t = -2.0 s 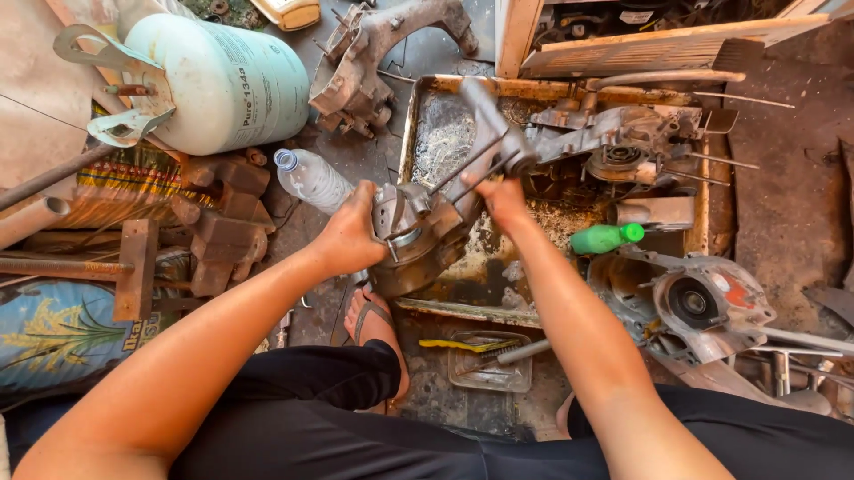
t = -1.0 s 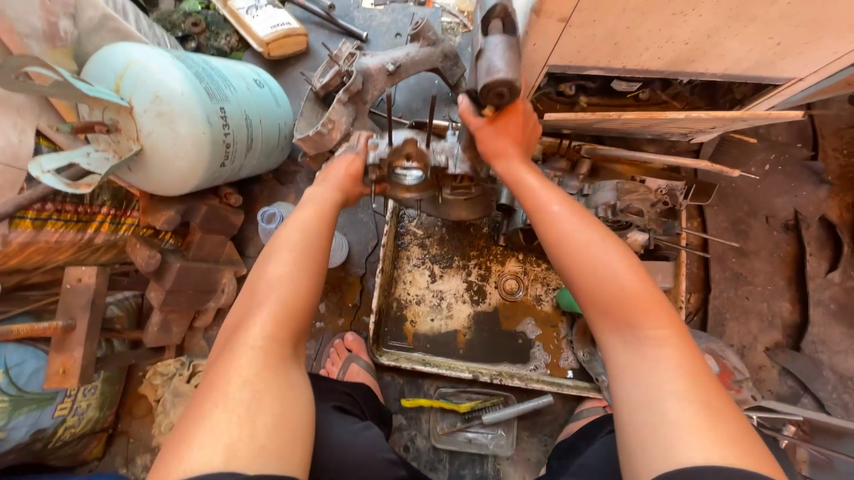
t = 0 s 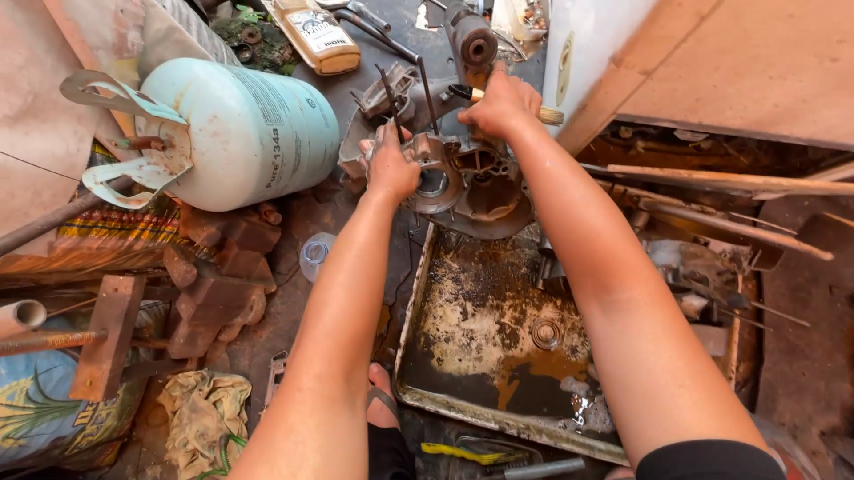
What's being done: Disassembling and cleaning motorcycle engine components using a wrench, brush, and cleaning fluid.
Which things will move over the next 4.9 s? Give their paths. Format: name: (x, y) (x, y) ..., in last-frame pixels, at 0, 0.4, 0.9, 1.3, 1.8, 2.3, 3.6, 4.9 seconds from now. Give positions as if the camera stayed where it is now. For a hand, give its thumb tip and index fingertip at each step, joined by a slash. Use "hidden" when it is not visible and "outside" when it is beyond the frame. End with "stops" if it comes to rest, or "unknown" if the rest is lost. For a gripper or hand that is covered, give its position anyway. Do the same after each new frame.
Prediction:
crankcase half with open bore and studs: (464, 171) (446, 170) (465, 176) (452, 178) stops
crankcase half with ball bearing and studs: (667, 267) (667, 267) (667, 267) (667, 267) (672, 282) (664, 274) (593, 330) (551, 347)
engine cover with kick-start lever: (681, 220) (681, 220) (681, 220) (681, 220) (681, 220) (681, 220) (681, 220) (626, 271)
wooden paintbrush with black-tipped handle: (507, 104) (484, 104) (495, 140) (727, 231) (784, 335) (777, 326) (708, 347) (774, 305)
left hand: (406, 159)/(408, 142) (387, 158)/(379, 137) (425, 173)/(419, 134) (533, 231)/(539, 200) (602, 295)/(621, 250) (601, 284)/(617, 250) (552, 360)/(541, 321) (502, 383)/(505, 336)
right hand: (456, 117)/(502, 65) (425, 112)/(464, 77) (473, 141)/(474, 110) (697, 237)/(713, 214) (710, 326)/(745, 281) (721, 316)/(738, 275) (659, 364)/(652, 320) (723, 316)/(737, 327)

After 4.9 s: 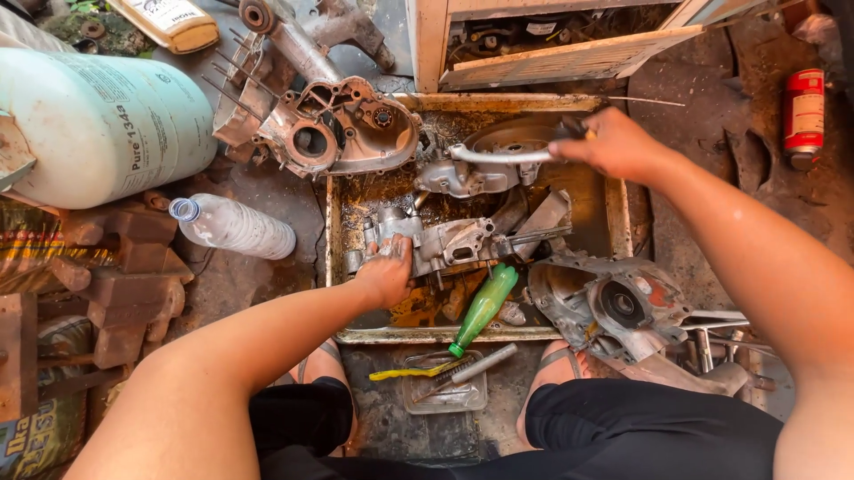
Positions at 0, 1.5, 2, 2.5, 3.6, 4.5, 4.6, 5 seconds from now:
crankcase half with ball bearing and studs: (447, 244) (438, 250) (441, 296) (428, 271) (352, 214) (349, 204) (349, 205) (374, 246)
engine cover with kick-start lever: (496, 157) (494, 124) stops
wooden paintbrush with black-tipped handle: (590, 133) (555, 227) (559, 255) (558, 232) (496, 176) (472, 180) (479, 168) (497, 168)
left hand: (410, 287)/(406, 247) (408, 291)/(403, 250) (410, 333)/(391, 300) (394, 316)/(378, 282) (328, 205)/(324, 196) (319, 201)/(312, 200) (320, 207)/(313, 206) (352, 266)/(347, 258)
right hand: (554, 157)/(572, 166) (525, 260)/(532, 219) (543, 271)/(534, 251) (526, 250)/(504, 239) (483, 185)/(485, 171) (465, 206)/(461, 152) (468, 195)/(467, 143) (490, 201)/(477, 144)

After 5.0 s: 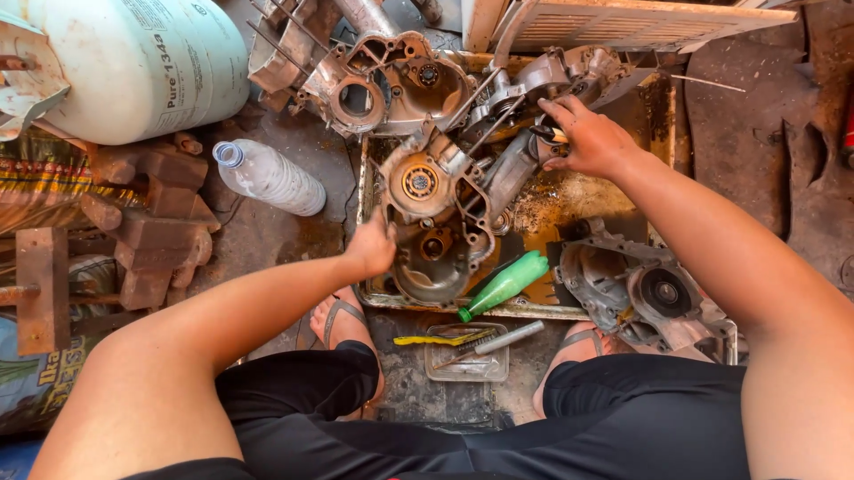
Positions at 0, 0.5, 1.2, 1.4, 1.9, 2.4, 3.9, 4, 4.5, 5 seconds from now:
crankcase half with ball bearing and studs: (438, 207) (427, 212) (446, 228) (439, 223) (452, 227) (459, 233) (459, 228) (459, 228) (469, 238) (486, 253)
wooden paintbrush with black-tipped handle: (560, 136) (557, 135) (600, 142) (665, 129) (631, 151) (526, 249) (511, 235) (511, 236) (526, 255) (543, 254)
metal mounting bracket with holes: hidden hidden hidden (619, 160) (650, 195) stops
left hand: (397, 227)/(388, 219) (380, 226)/(371, 222) (407, 245)/(394, 253) (396, 242)/(388, 245) (411, 249)/(399, 252) (417, 247)/(407, 260) (421, 255)/(415, 258) (423, 258)/(416, 259) (433, 271)/(429, 271) (446, 304)/(437, 301)
right hand: (548, 171)/(542, 108) (547, 164)/(546, 105) (585, 165)/(590, 132) (633, 149)/(657, 117) (604, 174)/(624, 156) (471, 253)/(521, 235) (489, 244)/(511, 216) (488, 242)/(511, 214) (501, 284)/(515, 245) (526, 285)/(533, 244)

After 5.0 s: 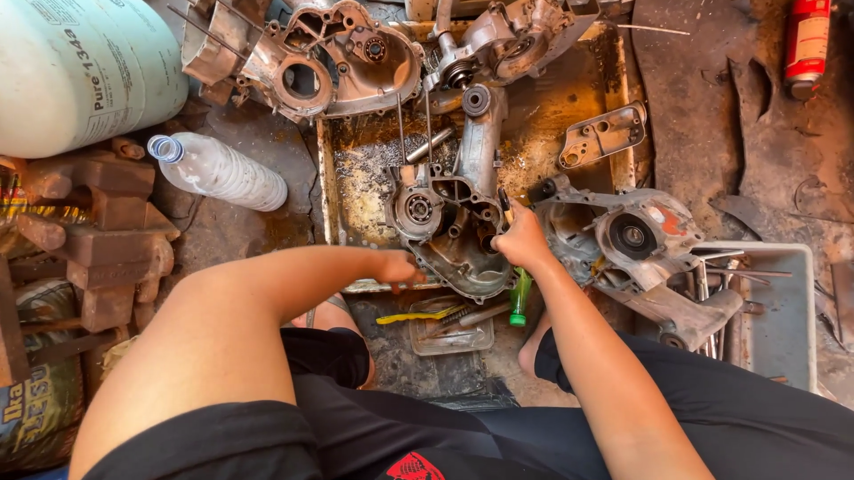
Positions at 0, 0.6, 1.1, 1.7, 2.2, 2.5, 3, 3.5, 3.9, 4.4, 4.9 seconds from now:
crankcase half with ball bearing and studs: (454, 224) (452, 227) (451, 231) (452, 221) (460, 213) (458, 216) (453, 243) (439, 219) (443, 219) (456, 213) (472, 212)
wooden paintbrush with black-tipped handle: (508, 216) (505, 220) (508, 226) (662, 91) (639, 129) (655, 77) (494, 46) (389, 149) (375, 161) (392, 150) (408, 144)
metal mounting bracket with holes: (603, 136) (603, 136) (603, 136) (611, 123) (593, 141) (605, 98) (417, 102) (336, 231) (350, 216) (362, 235) (407, 219)
left hand: (422, 281)/(413, 280) (388, 210)/(369, 194) (399, 208)/(390, 201) (383, 216)/(370, 208) (450, 210)/(413, 213) (464, 177)/(455, 163) (404, 145)/(433, 122) (343, 256)/(323, 232) (356, 239)/(316, 205) (355, 281)/(334, 225) (405, 233)/(391, 212)
right hand: (496, 249)/(498, 208) (491, 252)/(491, 214) (491, 256)/(504, 212) (653, 111)/(673, 103) (629, 137)/(639, 146) (642, 88)/(648, 96) (456, 48)/(471, 62) (378, 170)/(386, 150) (373, 184)/(383, 168) (386, 172)/(399, 163) (406, 175)/(415, 170)

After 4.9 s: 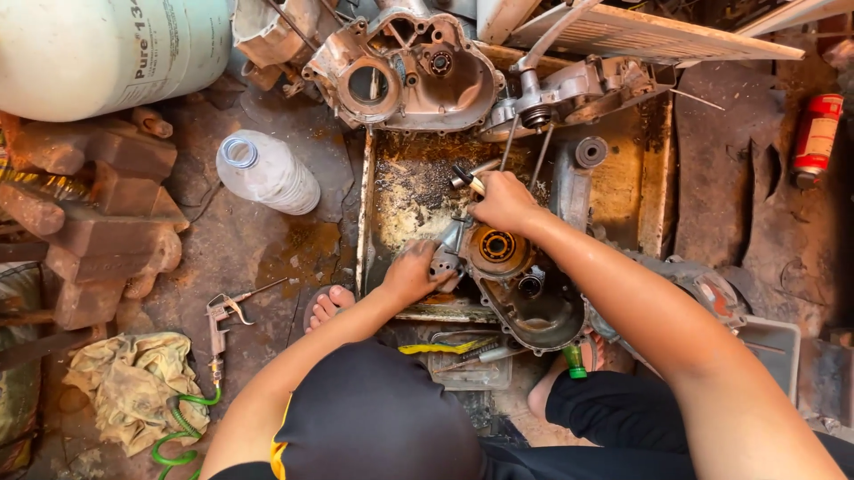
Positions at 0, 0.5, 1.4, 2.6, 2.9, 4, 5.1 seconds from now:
wooden paintbrush with black-tipped handle: (478, 185) (510, 190) (622, 330) (726, 284) (672, 287) (644, 301) (542, 311)
small green plastic bottle: (574, 357) (574, 357) (574, 357) (557, 391) (453, 348) (415, 298) (433, 224)
metal mounting bracket with holes: (447, 253) (438, 277) stops
left hand: (451, 273)/(438, 247) (410, 282)/(401, 261) (563, 371)/(568, 371) (660, 402)/(622, 344) (527, 347)/(515, 310) (487, 322)/(484, 307) (441, 232)/(433, 212)
right hand: (470, 217)/(478, 213) (491, 197)/(493, 206) (628, 329)/(624, 325) (754, 269)/(740, 278) (698, 275)/(689, 279) (654, 300)/(647, 299) (535, 308)/(530, 313)

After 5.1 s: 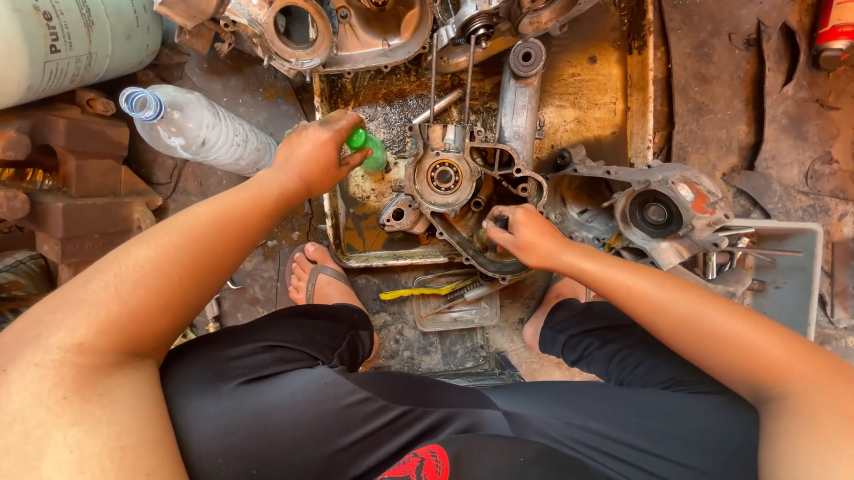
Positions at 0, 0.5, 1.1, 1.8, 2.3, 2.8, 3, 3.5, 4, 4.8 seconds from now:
wooden paintbrush with black-tipped handle: (496, 227) (497, 227) (502, 225) (491, 232) (500, 226) (505, 236) (502, 241) (491, 237) (489, 237) (499, 245)
small green plastic bottle: (370, 151) (366, 150) (360, 150) (361, 150) (353, 142) stops
left hand: (367, 153)/(360, 134) (369, 147)/(360, 129) (352, 162)/(348, 136) (367, 146)/(359, 113) (390, 235)/(404, 221) (394, 241)/(421, 222) (407, 234)/(437, 220) (390, 229)/(422, 212) stops
right hand: (487, 224)/(486, 231) (488, 227)/(504, 248) (496, 223)/(500, 221) (483, 236)/(508, 245) (490, 218)/(503, 250) (495, 227)/(511, 255) (487, 236)/(502, 268) (486, 230)/(485, 248) (485, 235)/(479, 245) (490, 243)/(486, 253)

